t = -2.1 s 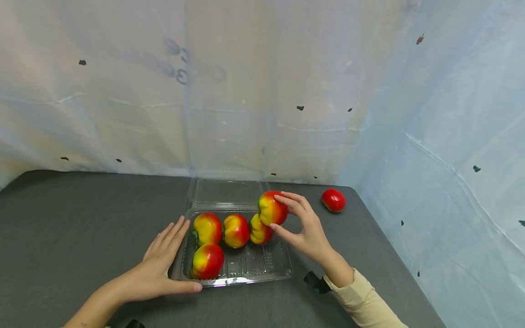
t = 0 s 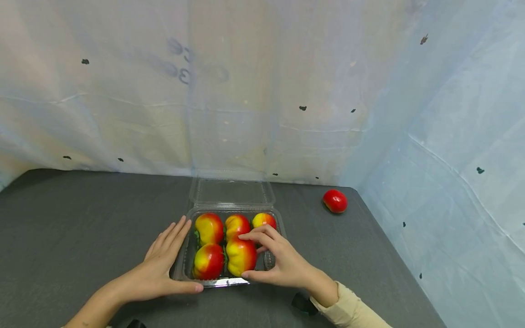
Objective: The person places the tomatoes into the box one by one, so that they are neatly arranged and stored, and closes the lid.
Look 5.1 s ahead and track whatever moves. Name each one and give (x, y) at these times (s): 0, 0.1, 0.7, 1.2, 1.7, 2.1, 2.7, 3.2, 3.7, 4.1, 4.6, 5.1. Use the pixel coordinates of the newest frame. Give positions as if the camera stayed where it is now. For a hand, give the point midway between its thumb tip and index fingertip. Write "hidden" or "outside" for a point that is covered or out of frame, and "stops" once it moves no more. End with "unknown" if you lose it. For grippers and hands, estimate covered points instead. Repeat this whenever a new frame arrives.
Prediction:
right hand: (238, 257) (237, 258) (233, 259) (234, 259) (234, 266) (236, 264) (245, 255) (264, 238) (280, 223) (291, 213) (300, 208) (308, 206)

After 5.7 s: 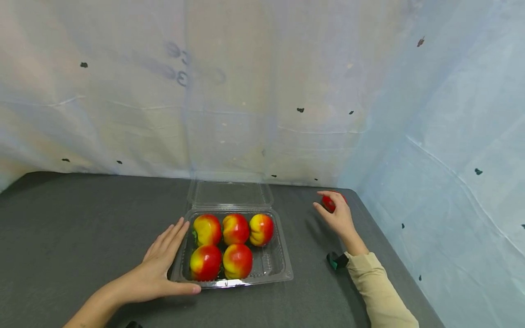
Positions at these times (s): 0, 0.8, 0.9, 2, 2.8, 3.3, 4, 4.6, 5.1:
red and yellow pepper-shaped tomato: (333, 202) (332, 201) (331, 201) (330, 201) (326, 203) (322, 203) (317, 206) (308, 210) (297, 214)
right hand: (313, 199) (321, 196) (323, 196) (324, 197) (318, 199) (316, 199) (313, 201) (302, 206) (291, 211)

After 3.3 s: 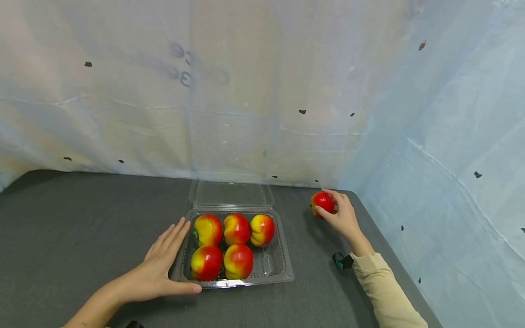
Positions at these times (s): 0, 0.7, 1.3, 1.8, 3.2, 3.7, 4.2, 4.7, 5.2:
red and yellow pepper-shaped tomato: (322, 204) (318, 207) (309, 211) (298, 215) (278, 238) (269, 251) (266, 259) stops
right hand: (317, 200) (313, 202) (303, 207) (292, 212) (277, 237) (269, 249) (268, 257) (273, 240) (279, 200)

